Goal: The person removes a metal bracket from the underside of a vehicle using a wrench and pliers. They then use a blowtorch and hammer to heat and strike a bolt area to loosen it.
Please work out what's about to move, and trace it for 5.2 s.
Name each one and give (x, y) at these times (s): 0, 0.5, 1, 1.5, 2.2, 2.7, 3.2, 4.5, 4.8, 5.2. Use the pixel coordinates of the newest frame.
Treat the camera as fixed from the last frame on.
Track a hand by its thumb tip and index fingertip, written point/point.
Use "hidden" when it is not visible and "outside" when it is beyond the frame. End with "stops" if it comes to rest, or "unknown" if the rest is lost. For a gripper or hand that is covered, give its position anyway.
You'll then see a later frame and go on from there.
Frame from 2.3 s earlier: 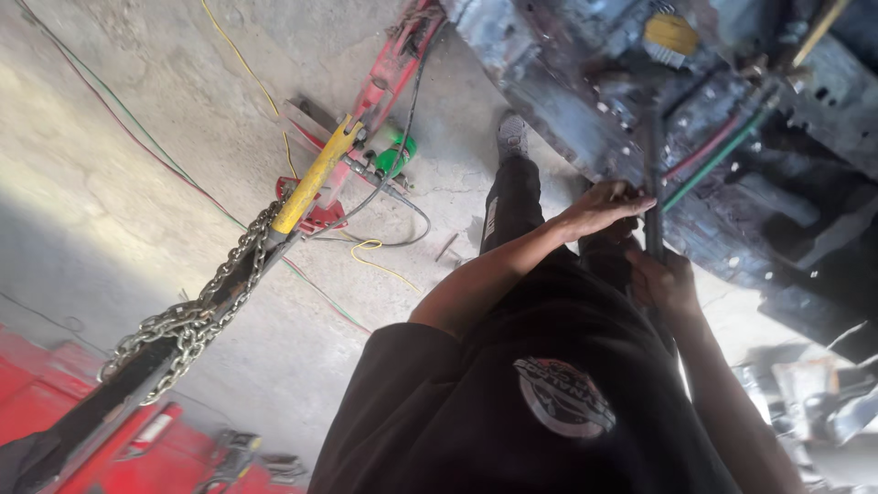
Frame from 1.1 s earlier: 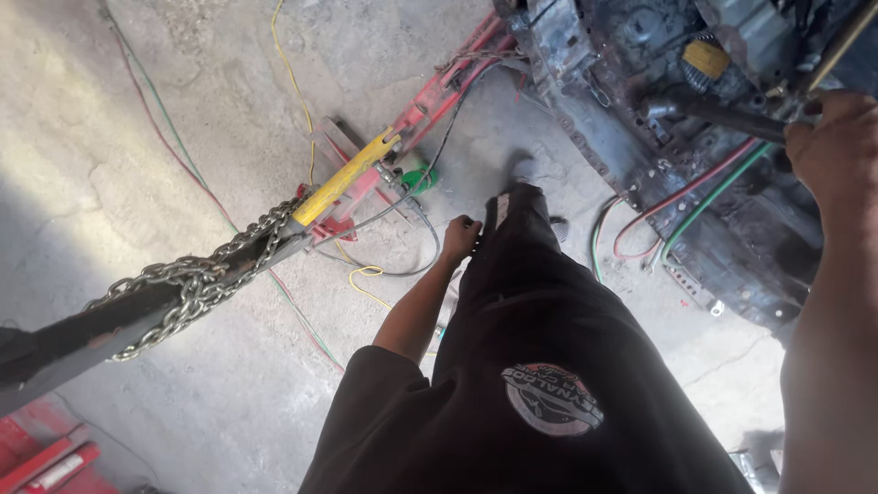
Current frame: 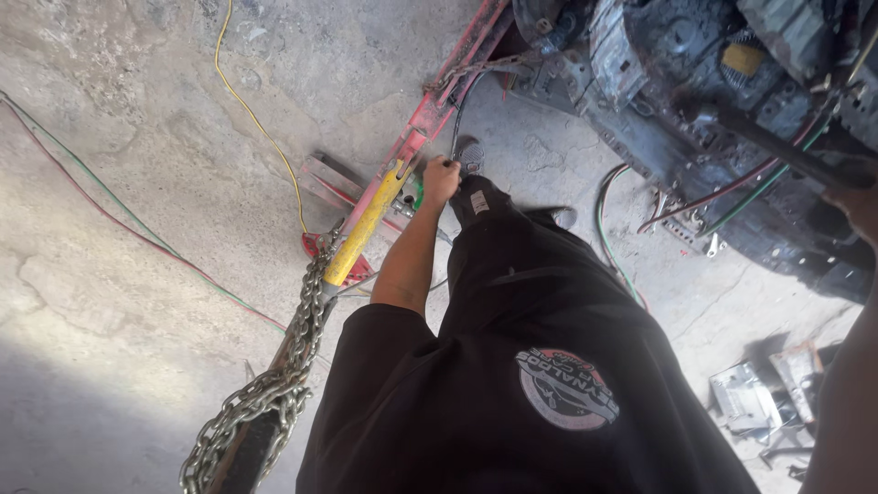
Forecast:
black-handled hammer: (782, 148) (779, 148) (767, 169) (736, 196) (708, 193) (712, 190) (708, 188) (761, 169) (820, 155) outside
left hand: (461, 154)/(458, 162) (450, 161)/(443, 168) (444, 152)/(444, 157) (488, 133)/(485, 139) (455, 177)/(453, 181) (447, 175)/(446, 182) (446, 161)/(445, 168) (481, 158)/(477, 162) (459, 159)/(453, 168) (494, 178)/(495, 183)
right hand: (809, 182)/(826, 171) (810, 174)/(828, 162) (779, 214)/(806, 199) (723, 249)/(730, 226) (679, 255)/(693, 231) (680, 245)/(693, 236) (672, 243)/(683, 241) (761, 237)/(760, 229) (787, 253)/(796, 246) (852, 108)/(854, 113)

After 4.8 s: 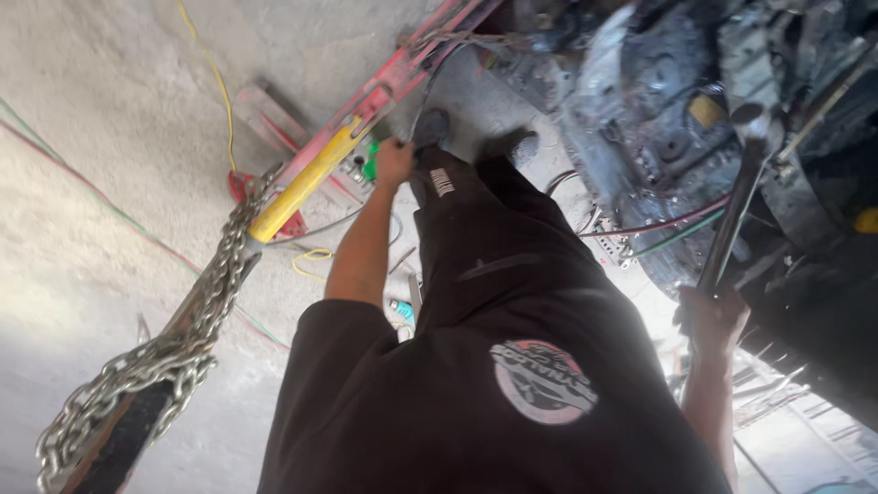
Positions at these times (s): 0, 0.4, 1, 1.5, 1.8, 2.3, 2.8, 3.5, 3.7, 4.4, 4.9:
black-handled hammer: (731, 213) (830, 134) (842, 120) (853, 109) (853, 109) (853, 109) hidden hidden hidden hidden hidden
large locking C-clamp pliers: hidden (797, 32) (810, 16) (821, 3) (841, 4) (877, 104) (613, 244) (509, 184) (505, 173) (535, 144) (528, 128)
left hand: (417, 133)/(409, 140) (449, 161)/(449, 166) (420, 274)/(420, 275) (437, 249)/(437, 253) (450, 245)/(450, 249) (468, 223)/(466, 232) (595, 206)/(603, 202) (570, 204)/(565, 165) (513, 215)/(502, 170) (510, 182)/(502, 152) (502, 165)/(496, 142)
right hand: (684, 290)/(692, 284) (765, 173)/(765, 178) (796, 1)/(818, 8) (814, 16)/(821, 17) (837, 9)/(853, 9) outside (636, 271)/(615, 272) (522, 233)/(505, 206) (507, 227)/(501, 183) (527, 193)/(523, 168) (529, 169)/(525, 154)

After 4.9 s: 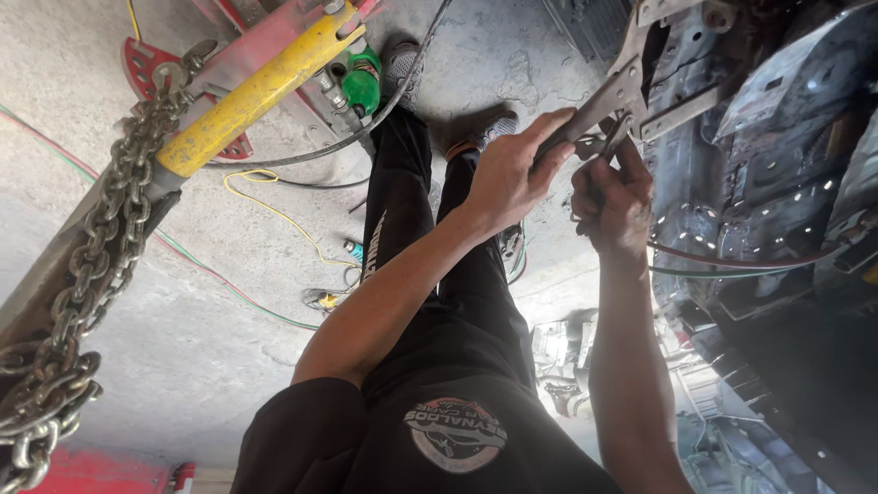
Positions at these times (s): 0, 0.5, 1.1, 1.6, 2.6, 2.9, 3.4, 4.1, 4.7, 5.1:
large locking C-clamp pliers: (623, 99) (634, 91) (638, 83) (626, 86) (613, 81) (602, 86) (585, 81) (529, 117) (595, 181) (705, 153)
left hand: (573, 149)/(572, 110) (573, 144)/(566, 109) (540, 142)/(514, 152) (521, 139)/(513, 170) (526, 151)/(500, 157) (496, 133)/(501, 173) (464, 135)/(464, 170) (402, 178)/(402, 210) (486, 246)/(474, 249) (524, 264)/(506, 250)
right hand: (601, 159)/(597, 132) (623, 149)/(609, 123) (612, 148)/(607, 126) (600, 152)/(593, 130) (577, 133)/(570, 119) (579, 150)/(574, 126) (572, 155)/(570, 148) (527, 188)/(519, 185) (576, 267)/(568, 258) (640, 256)/(645, 222)

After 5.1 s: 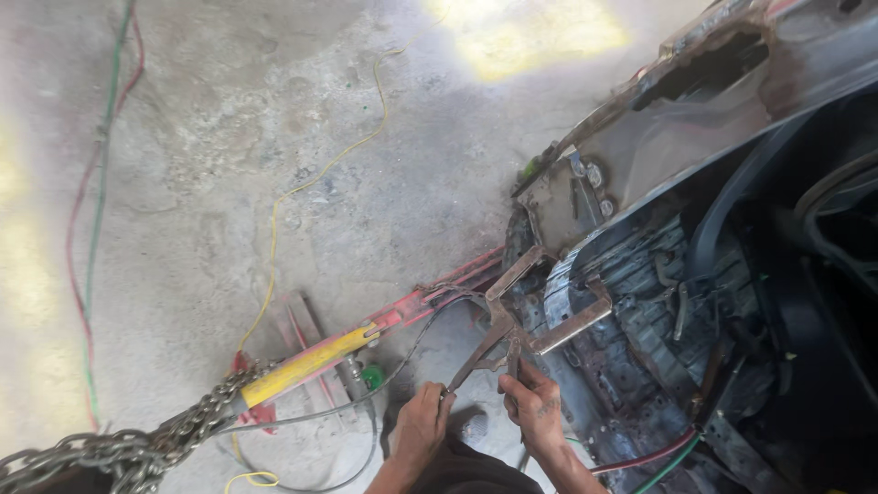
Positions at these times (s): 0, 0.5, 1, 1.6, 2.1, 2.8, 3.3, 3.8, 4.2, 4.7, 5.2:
large locking C-clamp pliers: (505, 325) (529, 306) (552, 324) (548, 345) (514, 379) (492, 371) (480, 370) (488, 369) (492, 361) stops
left hand: (452, 398)/(442, 394) (458, 348)/(447, 356) (476, 367)/(460, 358) (469, 355)/(463, 390) (448, 415)/(433, 411) (435, 385)/(430, 416) (421, 393)/(422, 421) (434, 394)/(431, 419) (436, 388)/(434, 415) (444, 393)/(417, 401) (440, 401)/(417, 410)
right hand: (506, 381)/(502, 364) (515, 354)/(514, 346) (532, 372)/(536, 359) (535, 386)/(533, 382) (499, 422)/(496, 420) (484, 409)/(480, 411) (479, 410)/(475, 412) (487, 406)/(483, 409) stops

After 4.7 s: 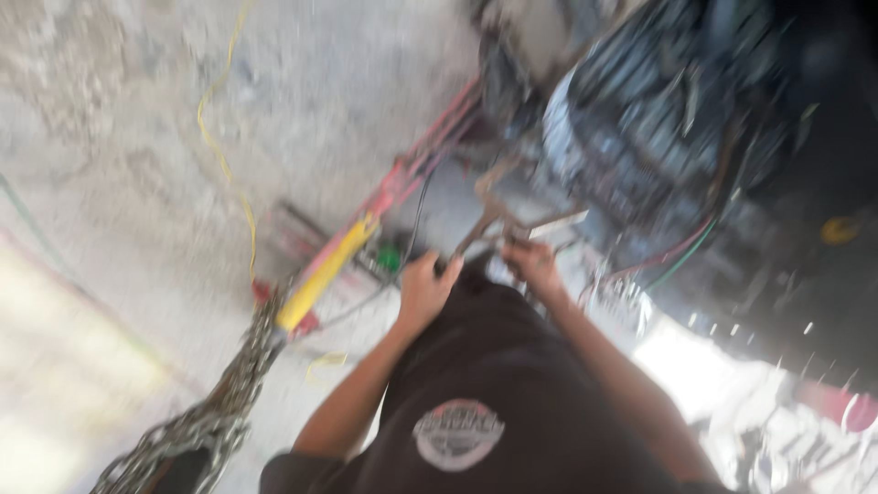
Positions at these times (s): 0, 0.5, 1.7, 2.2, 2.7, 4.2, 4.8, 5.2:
large locking C-clamp pliers: (497, 214) (495, 214) (494, 188) (492, 190) (498, 213) (516, 212) (531, 218) (547, 224)
left hand: (458, 259)/(436, 273) (457, 267)/(438, 281) (470, 241)/(457, 254) (455, 241)/(442, 253) (459, 253)/(462, 277) (509, 154)/(511, 167) (512, 208)/(508, 208) (521, 280)/(526, 284)
right hand: (504, 249)/(504, 256) (502, 255)/(500, 257) (495, 232)/(493, 227) (489, 234)/(488, 217) (497, 253)/(496, 240) (533, 252)/(529, 248) (551, 249)/(547, 247) (562, 250)/(560, 248)

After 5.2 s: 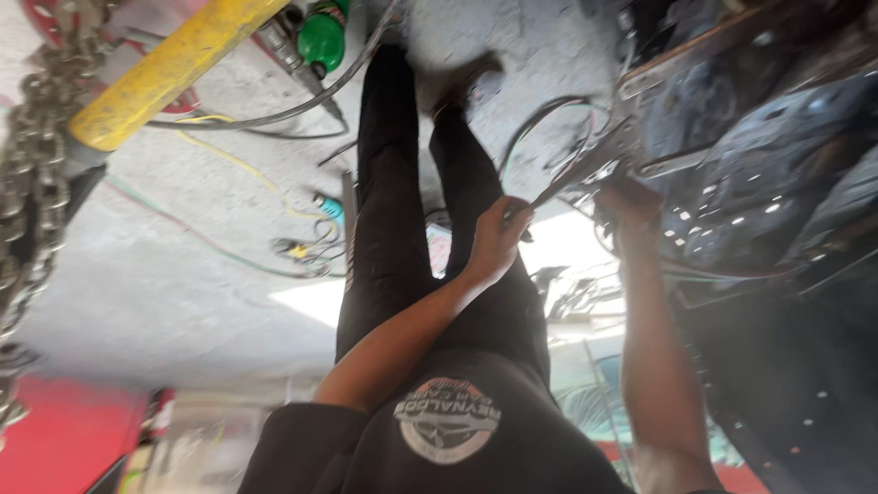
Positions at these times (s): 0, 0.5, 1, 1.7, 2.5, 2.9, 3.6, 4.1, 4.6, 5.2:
large locking C-clamp pliers: (621, 144) (642, 133) (647, 134) (652, 130) (649, 131) (647, 131) (640, 134) (647, 137) (673, 108) (659, 88)
left hand: (531, 213)/(533, 212) (540, 204)/(552, 217) (534, 197)/(544, 231) (534, 196)/(552, 223) (534, 196)/(542, 225) (536, 195)/(538, 230) (740, 26)/(714, 43) (709, 16)/(699, 22) (727, 13)/outside (606, 111)/(612, 91)
right hand: (609, 192)/(607, 184) (622, 191)/(617, 178) (628, 192)/(621, 178) (629, 189)/(623, 175) (628, 189)/(619, 174) (626, 193)/(614, 175) (620, 187)/(610, 174) (617, 180)/(601, 180) (652, 159)/(627, 160) (608, 182)/(599, 103)

